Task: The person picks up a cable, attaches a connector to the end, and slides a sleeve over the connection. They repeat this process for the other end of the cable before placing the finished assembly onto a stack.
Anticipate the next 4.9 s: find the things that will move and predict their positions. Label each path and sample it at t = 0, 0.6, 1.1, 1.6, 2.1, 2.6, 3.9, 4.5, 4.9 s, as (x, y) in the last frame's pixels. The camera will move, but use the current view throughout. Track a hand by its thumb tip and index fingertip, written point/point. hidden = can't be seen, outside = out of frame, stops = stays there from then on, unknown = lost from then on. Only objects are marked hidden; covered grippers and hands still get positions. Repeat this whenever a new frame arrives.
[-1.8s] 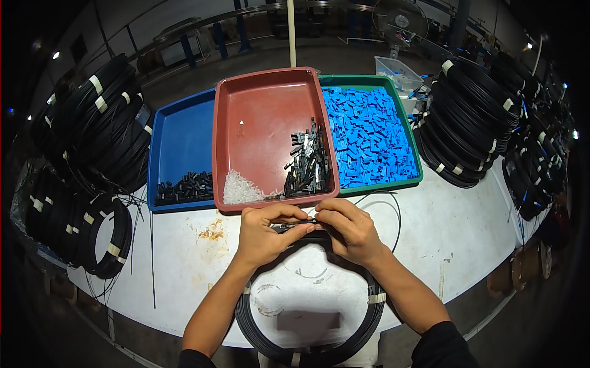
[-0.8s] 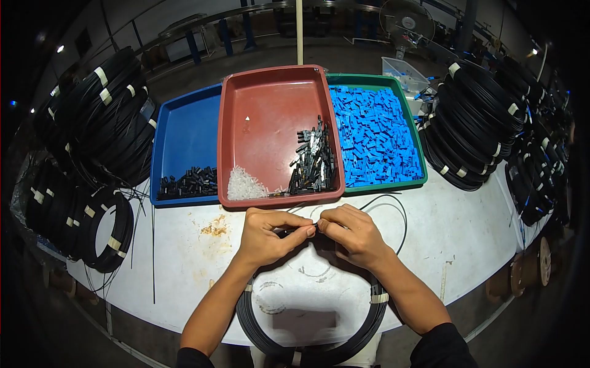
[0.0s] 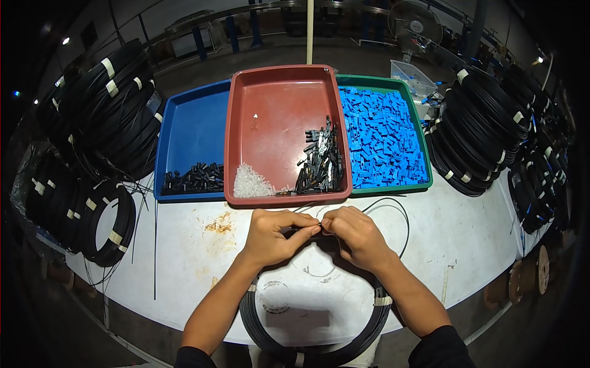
coiled black cable: (315, 303) (317, 302) (316, 298) (315, 297) (315, 297) (315, 296) (311, 291) (306, 281) (307, 282)
black connector body: (308, 228) (315, 227) (320, 226) (314, 218) (306, 218) (303, 222) (314, 224) stops
left hand: (316, 231)/(315, 224) (316, 234)/(321, 229) (316, 231)/(317, 225) (306, 220)/(303, 195) (302, 217)/(301, 205) (300, 218)/(299, 218) (242, 165)/(252, 159) (256, 175)/(258, 170) (254, 174)/(260, 172)
right hand: (330, 236)/(329, 230) (328, 233)/(329, 227) (327, 228)/(328, 223) (329, 226)/(328, 213) (334, 233)/(313, 217) (336, 237)/(308, 218) (341, 229)/(322, 219) (336, 231)/(322, 219) unknown

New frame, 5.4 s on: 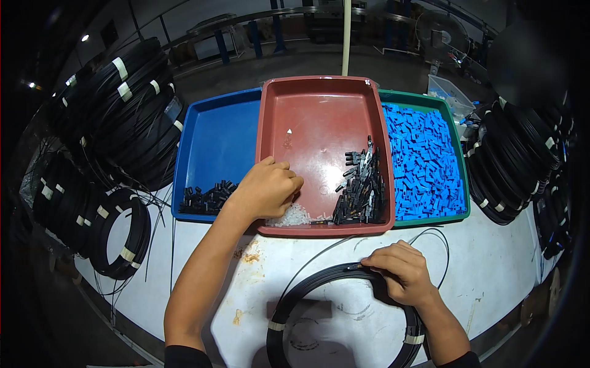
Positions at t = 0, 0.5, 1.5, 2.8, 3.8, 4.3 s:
coiled black cable: (345, 327) (351, 338) (351, 338) (351, 340) (352, 339) (361, 341)
black connector body: (353, 266) (360, 262) (365, 253) (362, 263) (361, 270) (378, 245)
small translucent white cap: hidden (345, 215) (355, 253) (348, 263) hidden hidden
left hand: (288, 199)/(290, 192) (344, 221)/(344, 214) (349, 256)/(353, 251) (346, 266)/(352, 257) (336, 265)/(351, 264) (354, 259)/(357, 241)
right hand: (379, 272)/(366, 260) (378, 266)/(370, 260) (383, 259)/(379, 251) (377, 263)/(377, 258) (376, 268)/(376, 266) (392, 250)/(393, 243)

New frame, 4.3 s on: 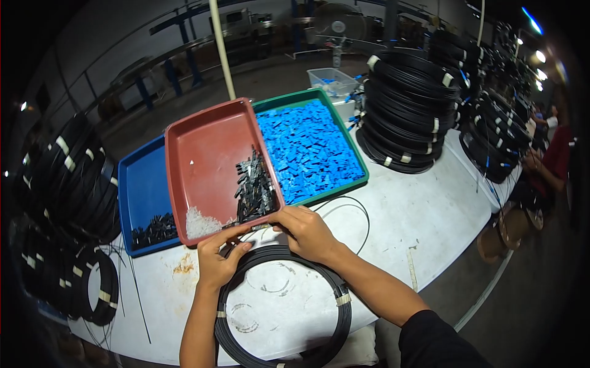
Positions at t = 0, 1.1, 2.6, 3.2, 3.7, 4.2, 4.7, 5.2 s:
coiled black cable: (283, 310) (284, 284) (279, 301) (276, 313) stops
black connector body: (262, 226) (300, 183) (297, 185) (262, 225) (253, 237) stops
left hand: (249, 242)/(245, 228) (287, 141)/(291, 132) (285, 160)/(286, 146) (245, 234)/(241, 227) (247, 240)/(246, 234) stops
right hand: (279, 228)/(274, 221) (308, 186)/(308, 183) (307, 189)/(306, 185) (277, 229)/(272, 221) (273, 243)/(260, 234) (269, 250)/(255, 237) (268, 250)/(260, 240) (265, 251)/(253, 238)

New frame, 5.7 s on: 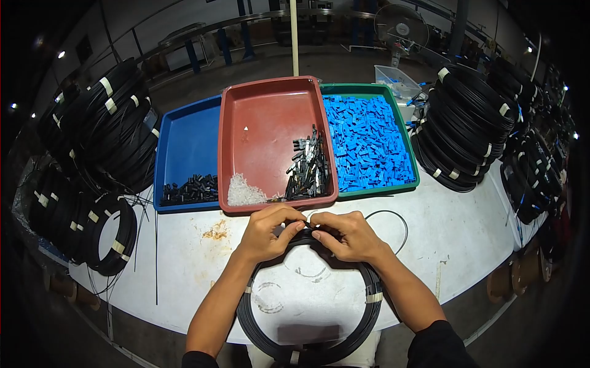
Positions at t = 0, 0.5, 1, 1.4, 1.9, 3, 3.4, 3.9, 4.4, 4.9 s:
black connector body: (309, 225) (310, 221) (313, 209) (312, 210) (311, 215) (313, 227) (313, 226) (310, 228) stops
blue connector sleeve: hidden (290, 218) (281, 209) (283, 211) (288, 217) (299, 230) (300, 229) (298, 230) stops
left hand: (302, 223)/(302, 218) (299, 220)/(298, 216) (288, 211)/(278, 202) (289, 214)/(278, 207) (297, 221)/(283, 215) (302, 233)/(298, 228) stops
right hand: (317, 236)/(312, 223) (316, 230)/(313, 218) (327, 214)/(329, 205) (325, 215)/(328, 208) (326, 219)/(327, 211) (321, 227)/(324, 222) (321, 224)/(322, 221) (316, 228)/(317, 225) (315, 234)/(316, 227) (318, 233)/(319, 228)

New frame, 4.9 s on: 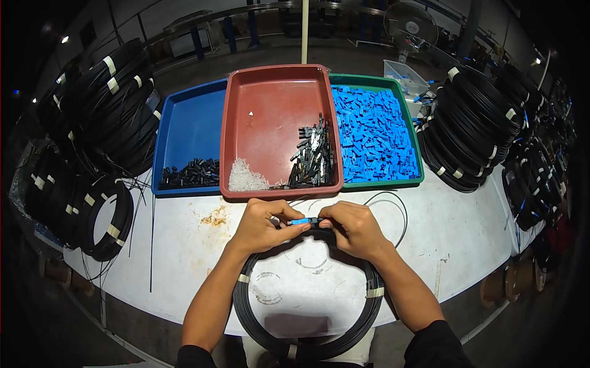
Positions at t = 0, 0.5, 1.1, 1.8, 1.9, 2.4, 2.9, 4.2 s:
left hand: (305, 225)/(301, 217) (308, 223)/(305, 214) (312, 227)/(309, 221) (309, 230)/(309, 225) (310, 228)/(308, 223) (310, 230)/(311, 223) (307, 231)/(312, 225) (308, 235)/(310, 228)

